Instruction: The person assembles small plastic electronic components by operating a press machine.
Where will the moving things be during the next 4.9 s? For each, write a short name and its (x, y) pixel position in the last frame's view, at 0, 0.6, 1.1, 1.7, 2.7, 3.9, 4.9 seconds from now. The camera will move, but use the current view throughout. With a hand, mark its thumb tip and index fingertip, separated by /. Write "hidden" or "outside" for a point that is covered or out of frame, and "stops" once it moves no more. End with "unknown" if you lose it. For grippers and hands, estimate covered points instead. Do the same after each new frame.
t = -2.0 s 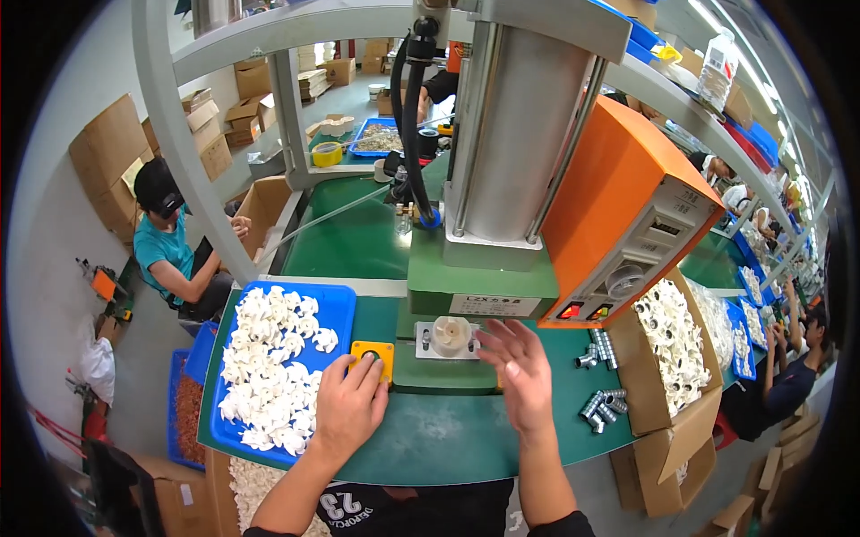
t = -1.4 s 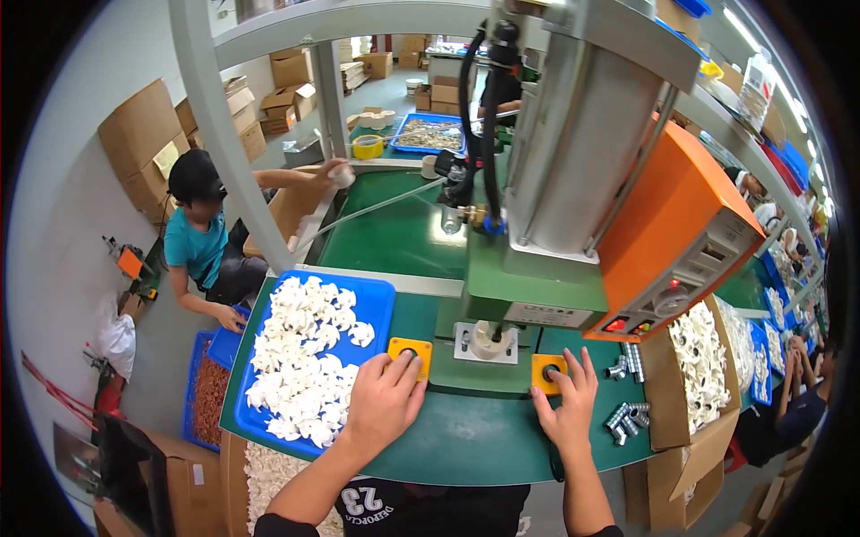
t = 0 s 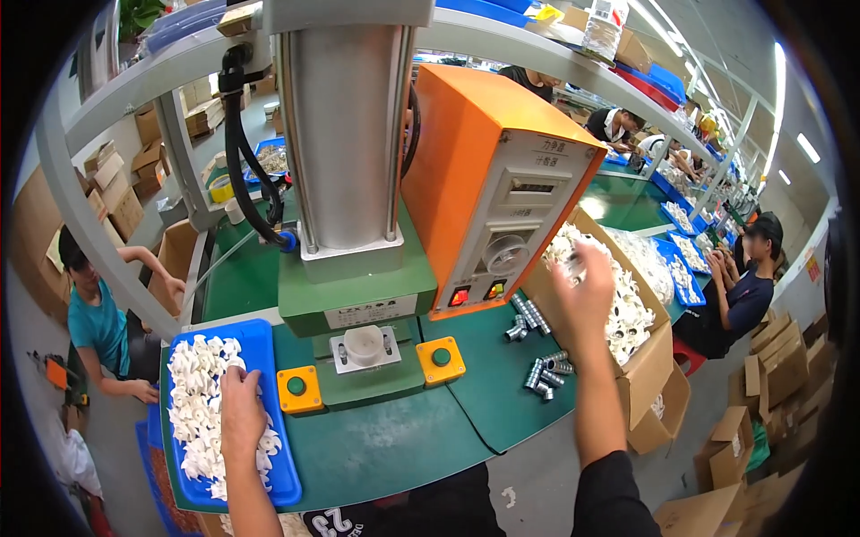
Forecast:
stack of metal rings: (516, 332) (512, 334) (501, 346) (437, 424) (430, 432) (429, 437) (419, 433)
white plastic part: (236, 365) (289, 348) (365, 342) stops
left hand: (253, 399)/(258, 374) (290, 363)/(279, 351) (366, 352)/(358, 333) (374, 371)/(370, 367) (412, 444)/(414, 426) (415, 441)/(417, 429) (406, 450)/(400, 429)
right hand: (547, 272)/(569, 251) (521, 340)/(511, 325) (508, 355)/(499, 340) (443, 433)/(434, 417) (428, 445)/(434, 425) (435, 444)/(428, 429) (428, 442)/(421, 424)

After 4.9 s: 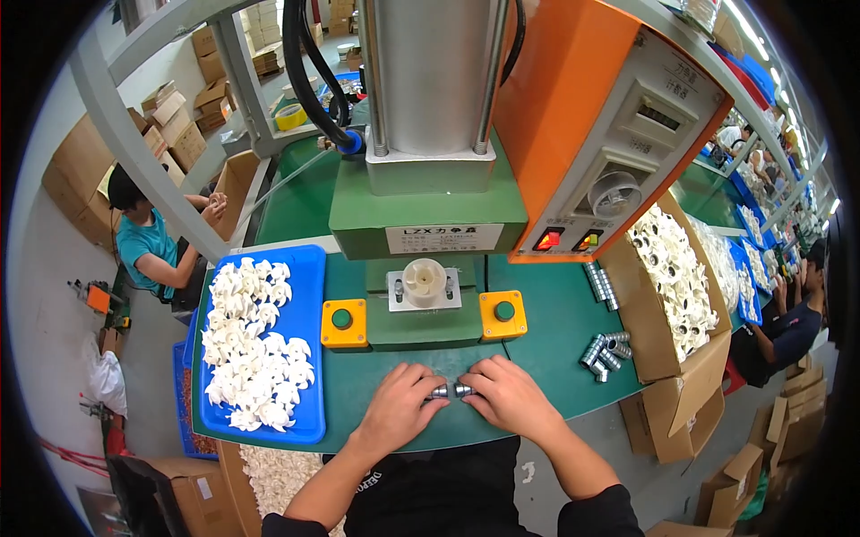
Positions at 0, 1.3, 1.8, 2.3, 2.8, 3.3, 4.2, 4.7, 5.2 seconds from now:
stack of metal rings: (462, 391) (438, 266) (462, 299) (466, 350) (468, 394) stops
stack of metal rings: (439, 392) (422, 390) stops
left hand: (444, 406)/(443, 382) (375, 362)/(367, 338) (361, 351)/(354, 326) (398, 325)/(385, 309) (405, 334)/(397, 317) (376, 345)/(368, 322) (348, 349)/(348, 317) (290, 301)/(284, 292) (304, 307)/(300, 296)
right hand: (469, 401)/(466, 381) (429, 277)/(440, 254) (458, 315)/(470, 294) (481, 377)/(488, 348) (509, 314)/(524, 292) (513, 327)/(522, 305) (498, 331)/(509, 312) (493, 325)/(504, 304) (410, 277)/(432, 248)

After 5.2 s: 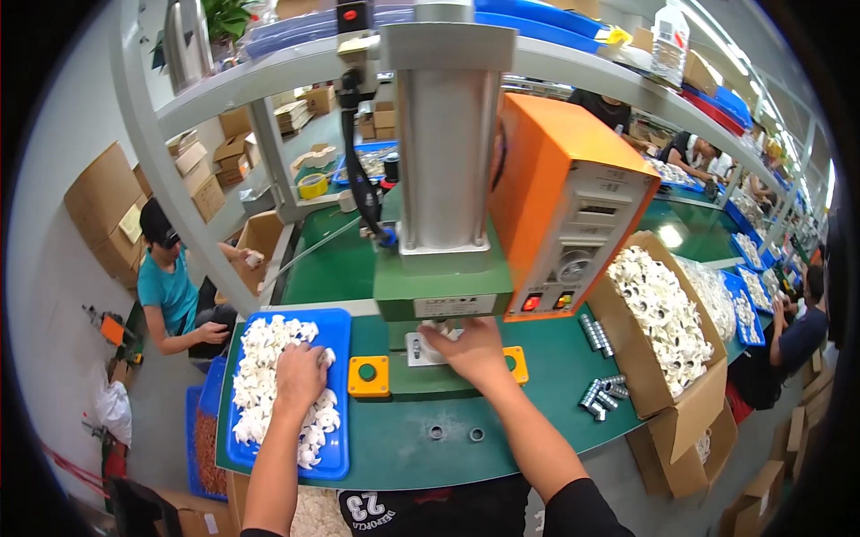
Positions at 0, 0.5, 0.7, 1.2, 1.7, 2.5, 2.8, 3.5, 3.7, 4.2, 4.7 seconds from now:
stack of metal rings: (476, 435) (476, 435) (476, 435) (477, 419) (450, 328) (469, 426) stops
white plastic part: (327, 357) (362, 339) (429, 337) (432, 337) (428, 340) (428, 340) (428, 340) (428, 340) (434, 339) (623, 280) hidden
white plastic part: hidden hidden hidden hidden hidden hidden hidden hidden (323, 343) (437, 337) (436, 339)
left hand: (323, 363)/(319, 354) (358, 350)/(352, 334) (423, 349)/(421, 328) (432, 371)/(436, 338) (387, 396)/(380, 372) (369, 400)/(369, 376) (374, 399)/(374, 377) (307, 351)/(316, 337) (322, 353)/(322, 335) (434, 351)/(427, 324) (440, 369)/(436, 334)
right hand: (420, 337)/(438, 312) (602, 313)/(636, 288) (495, 425)/(508, 395) (471, 427)/(476, 406) (433, 332)/(446, 318) (493, 393)/(510, 368) (500, 383)/(514, 368) (463, 359)/(473, 339) (431, 339)/(446, 314) (591, 292)/(620, 266) (478, 438)/(488, 411)

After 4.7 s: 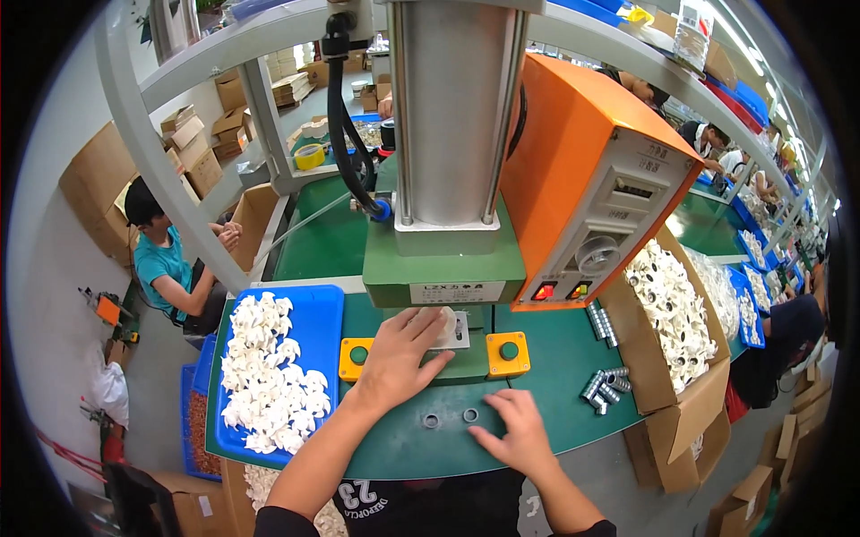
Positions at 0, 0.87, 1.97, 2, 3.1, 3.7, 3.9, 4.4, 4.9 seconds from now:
stack of metal rings: (470, 415) (466, 314) (471, 413) (471, 413) (471, 413) (471, 413) (468, 415) (454, 330) hidden
white plastic part: hidden hidden hidden hidden (387, 320) (439, 322) stops
left hand: (444, 353)/(441, 316) (367, 375)/(364, 356) (329, 354)/(327, 335) (312, 344)/(308, 326) (378, 312)/(374, 306) (448, 302)/(446, 280) (452, 308)/(449, 286) (397, 346)/(389, 335) (367, 381)/(367, 362)
right hand: (479, 427)/(491, 400) (438, 313)/(455, 304) (512, 372)/(522, 357) (512, 370)/(522, 356) (565, 292)/(590, 267) (476, 427)/(485, 406) (469, 427)/(478, 406) (450, 342)/(461, 327) (492, 347)/(499, 326)

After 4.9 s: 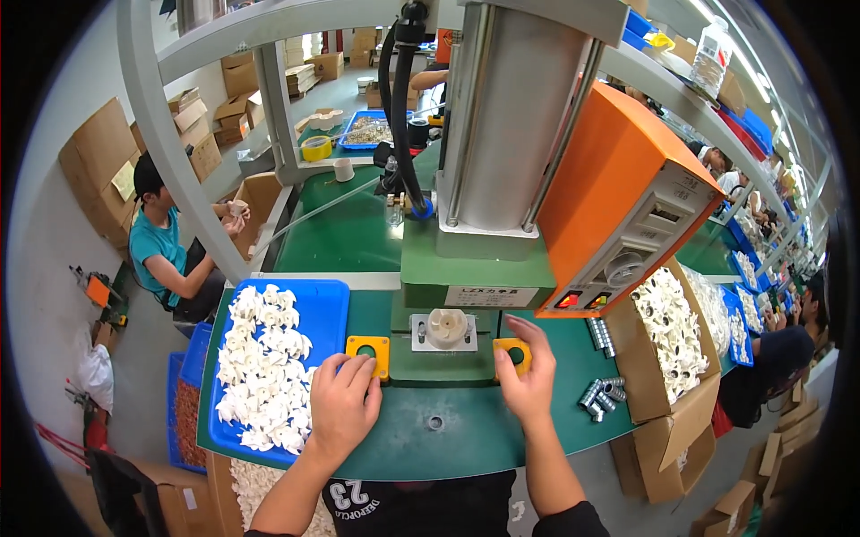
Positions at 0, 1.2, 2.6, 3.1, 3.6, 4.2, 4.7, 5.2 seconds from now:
stack of metal rings: (435, 423) (435, 423) (435, 423) (432, 423) (478, 367) (470, 362) (466, 423) (466, 423)
left hand: (369, 381)/(371, 362) (296, 359)/(300, 326) (458, 342)/(452, 316) (448, 347)/(448, 321) (444, 361)/(451, 326) (377, 376)/(374, 358) (376, 377)/(375, 360) (330, 338)/(320, 321)
right hand: (498, 351)/(505, 331) (453, 344)/(479, 307) (444, 433)/(452, 410) (427, 431)/(434, 412) (456, 373)/(475, 359) (448, 372)/(465, 355) (490, 391)/(514, 363) (504, 374)/(517, 359)

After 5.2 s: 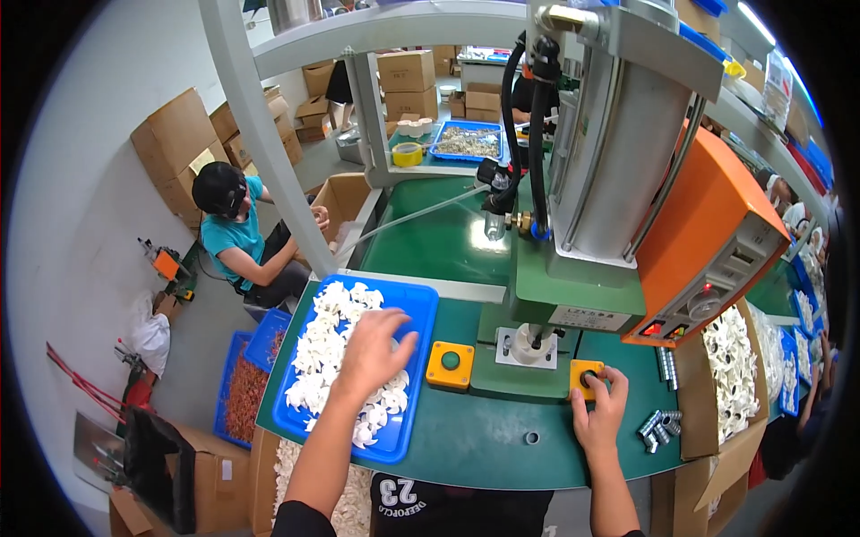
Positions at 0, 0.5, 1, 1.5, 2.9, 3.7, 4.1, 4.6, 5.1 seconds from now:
stack of metal rings: (531, 438) (531, 438) (531, 438) (531, 438) (547, 341) (535, 431) stops
white plastic part: hidden hidden (389, 322) (502, 333) (533, 338) stops
white plastic part: hidden hidden hidden hidden (393, 350) (393, 350) (393, 350) (400, 328) (485, 330)
left hand: (414, 339)/(406, 322) (373, 328)/(377, 315) (378, 331)/(382, 315) (500, 334)/(505, 314) (452, 385)/(456, 366) (456, 384)/(458, 363) (442, 349)/(440, 342) (404, 334)/(397, 319) (484, 344)/(479, 321)
right hand: (574, 395)/(589, 381) (559, 375)/(580, 357) (528, 342)/(549, 321) (704, 329)/(737, 315) (537, 348)/(552, 333) (576, 392)/(589, 381) (578, 387)/(589, 380) (564, 372)/(579, 351) (540, 349)/(557, 325)

